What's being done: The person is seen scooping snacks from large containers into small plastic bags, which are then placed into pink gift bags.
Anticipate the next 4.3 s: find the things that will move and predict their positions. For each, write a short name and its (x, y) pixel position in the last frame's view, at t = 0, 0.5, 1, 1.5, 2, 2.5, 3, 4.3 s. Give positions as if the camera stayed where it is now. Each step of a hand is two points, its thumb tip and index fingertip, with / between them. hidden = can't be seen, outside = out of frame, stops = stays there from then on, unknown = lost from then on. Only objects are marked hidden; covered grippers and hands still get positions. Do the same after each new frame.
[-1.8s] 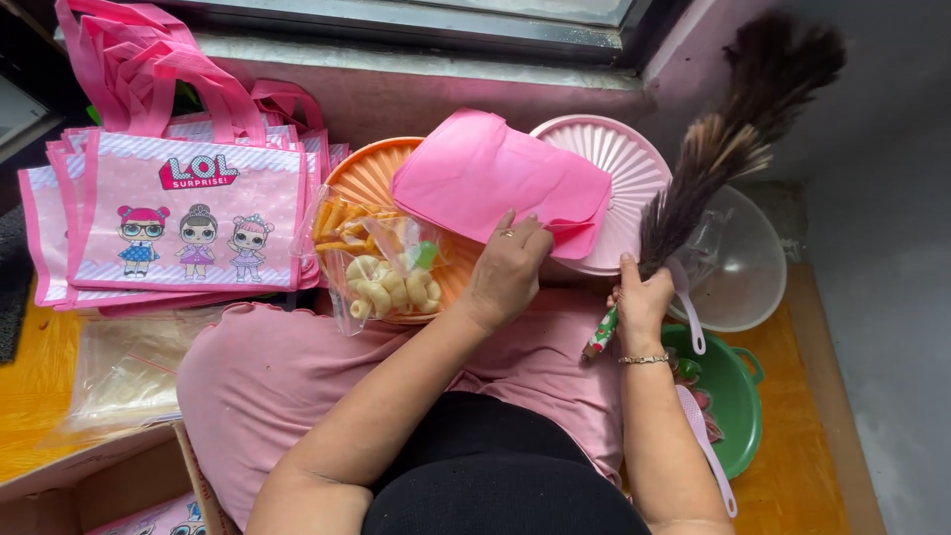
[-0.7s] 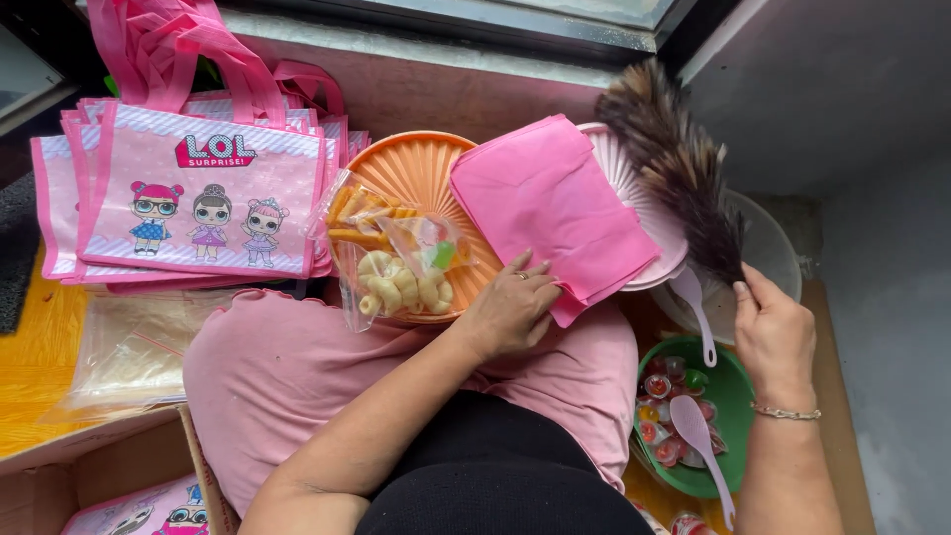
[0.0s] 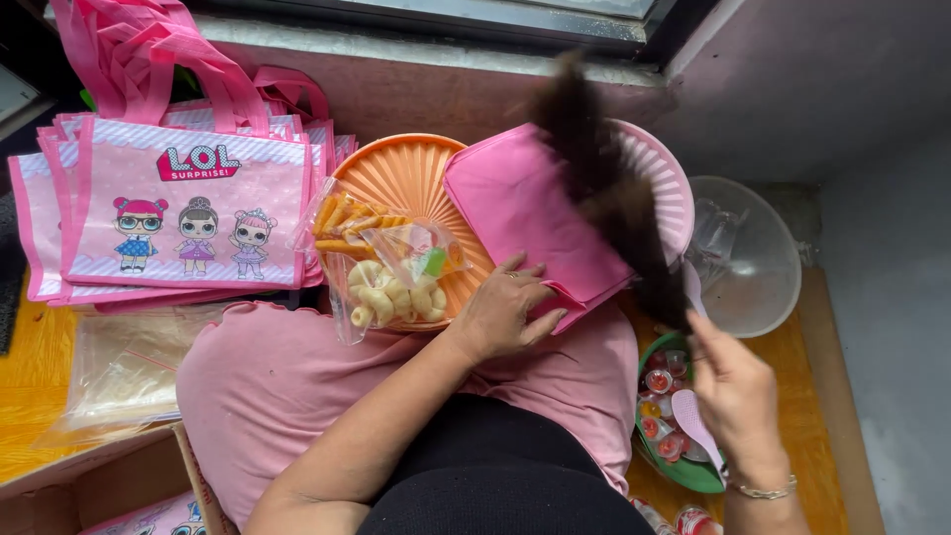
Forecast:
pink LOL gift bag: (529, 220) (547, 216) (548, 211) (594, 127) (556, 202) (562, 206) (560, 203) (583, 215)
brown feather duster: (624, 220) (706, 207) (730, 229) (673, 184) (687, 221) (724, 218) (707, 241) (662, 301)
left hand: (558, 313)/(552, 302) (531, 297)/(539, 270) (528, 321)/(577, 272) (527, 217)/(511, 189) (505, 240)/(472, 213) (507, 237)/(483, 228) (513, 213)/(527, 176) (543, 162)/(561, 162)
right hand: (702, 345)/(694, 313) (740, 328)/(745, 310) (748, 337)/(748, 323) (701, 359)/(712, 326) (709, 369)/(710, 321) (735, 348)/(742, 318) (732, 362)/(739, 334) (682, 332)/(691, 313)

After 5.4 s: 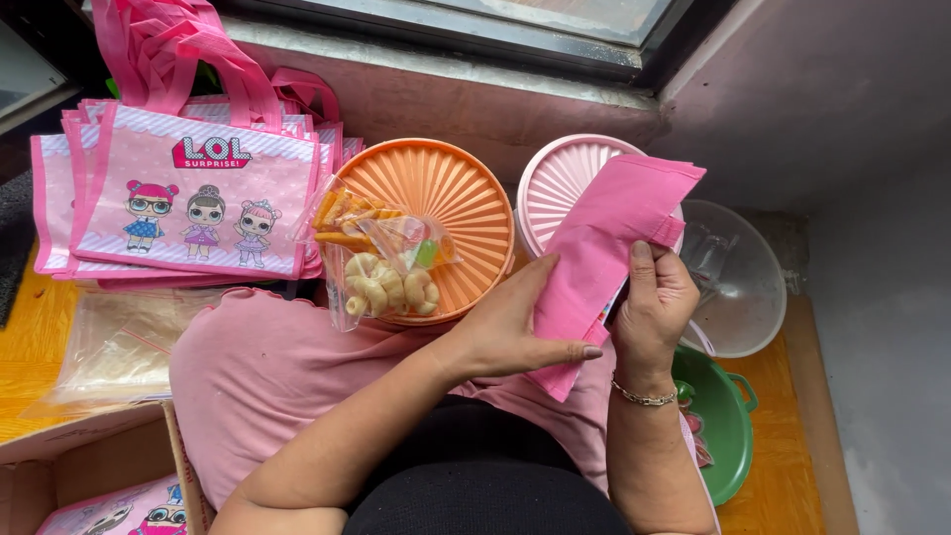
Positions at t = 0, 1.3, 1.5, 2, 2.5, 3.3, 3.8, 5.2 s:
pink LOL gift bag: (606, 260) (588, 255) (574, 283) (588, 312) (585, 315) (580, 324) (596, 320) (560, 332)
left hand: (598, 352)/(559, 253) (471, 274)/(462, 209) (502, 237)/(538, 189) (582, 274)/(597, 255) (450, 172)/(515, 202) (516, 253)/(562, 295) (485, 341)/(462, 322) (569, 239)/(599, 214)
right hand: (644, 244)/(627, 254) (650, 309)/(652, 314) (624, 319)/(627, 303) (627, 280)/(702, 228) (770, 254)/(742, 259) (859, 378)/(881, 349) (636, 306)/(632, 300) (575, 295)/(601, 258)

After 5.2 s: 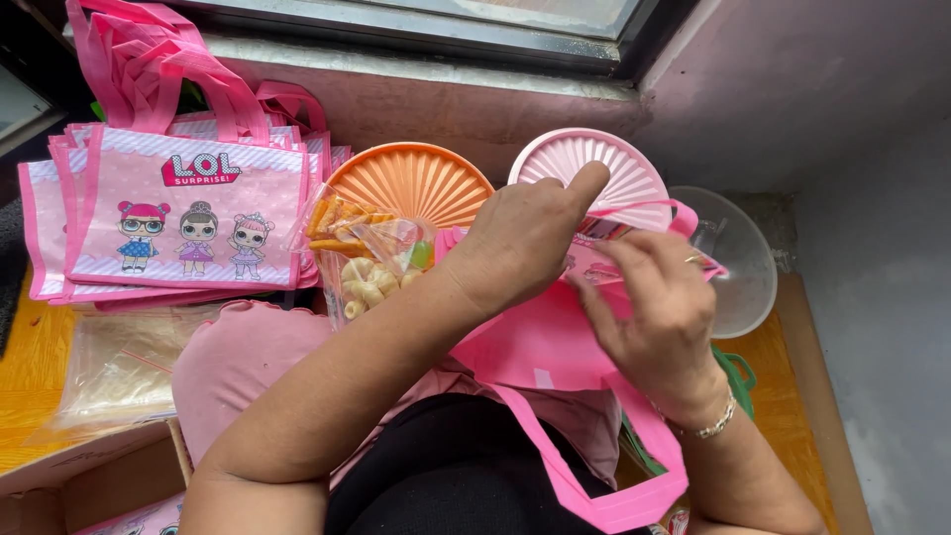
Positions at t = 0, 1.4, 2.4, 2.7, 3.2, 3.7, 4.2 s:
pink LOL gift bag: (553, 320) (733, 138) (542, 149) (538, 152) (628, 199) (582, 176) (637, 170)
brown feather duster: (633, 391) (633, 391) (642, 303) (777, 258) (683, 307) (576, 292) (644, 305)
left hand: (556, 228)/(583, 201) (579, 191)/(589, 186) (523, 166)/(542, 124) (540, 162)/(541, 123) (622, 285)/(645, 280) (556, 225)/(598, 190) (575, 251)/(606, 248)
right hand: (565, 282)/(588, 244) (693, 169)/(681, 176) (650, 315)/(660, 304) (742, 323)/(746, 324) (678, 311)/(679, 306) (573, 395)/(589, 354) (664, 373)/(668, 396)

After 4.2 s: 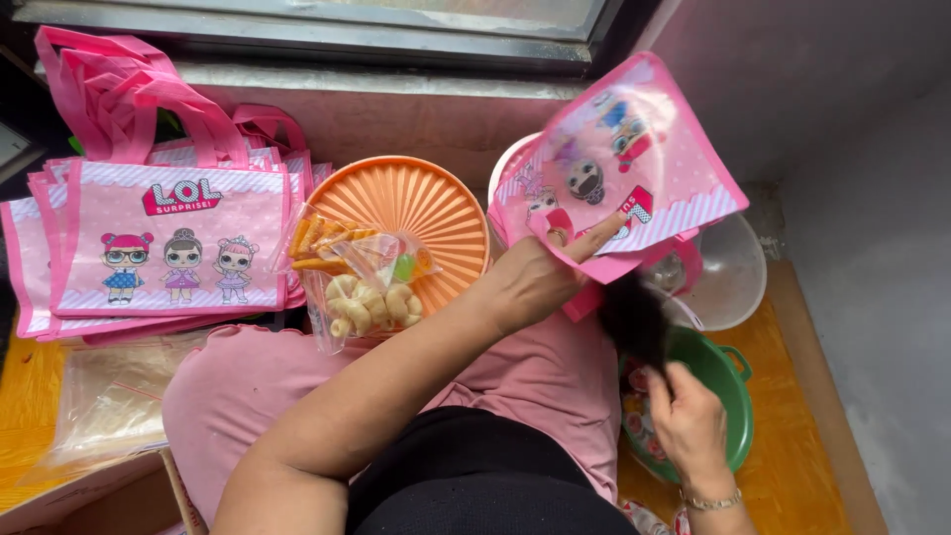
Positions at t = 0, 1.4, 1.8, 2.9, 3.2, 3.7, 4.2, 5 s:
pink LOL gift bag: (612, 171) (685, 172) (723, 195) (446, 124) (456, 140) (461, 113) (450, 126) (468, 171)
brown feather duster: (630, 305) (686, 324) (645, 367) (628, 293) (590, 301) stops
left hand: (558, 255)/(588, 250) (588, 256)/(628, 261) (579, 309)/(624, 265) (363, 146)/(365, 40) (372, 153)/(375, 54) (416, 149)/(419, 66) (372, 147)/(398, 96) (397, 151)/(411, 100)
right hand: (657, 371)/(662, 393) (659, 370)/(655, 371) (636, 376)/(643, 364) (636, 313)/(652, 305) (640, 250)/(635, 235) (415, 277)/(450, 154) (466, 239)/(474, 190) (463, 235)/(488, 232)

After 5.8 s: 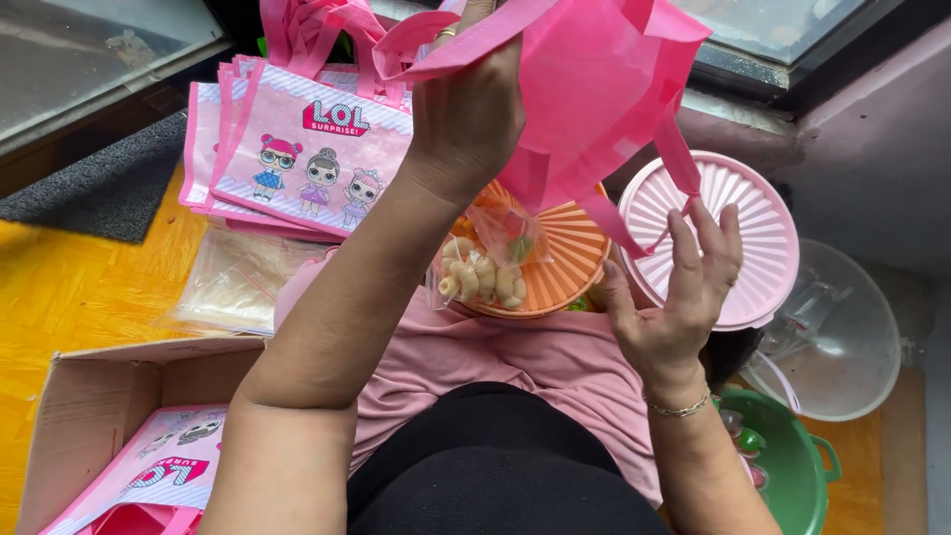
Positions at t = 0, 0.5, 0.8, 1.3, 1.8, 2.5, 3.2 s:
pink LOL gift bag: (580, 89) (557, 91) (568, 95) (578, 119) (599, 138) (593, 158) (601, 150)
clear bag of pale ring snacks: (480, 276) (476, 268) (487, 278) (554, 301) (591, 169) (566, 172) (578, 159)
left hand: (486, 54)/outside (476, 61)/outside (485, 64)/outside (500, 92)/(527, 11) (528, 133)/(575, 73) (512, 135)/(563, 92) (519, 157)/(556, 139)
right hand: (608, 263)/(664, 220) (483, 290)/(510, 238) (511, 290)/(524, 265) (586, 302)/(580, 284) (612, 162)/(606, 138) (625, 180)/(592, 164) (622, 189)/(612, 141)

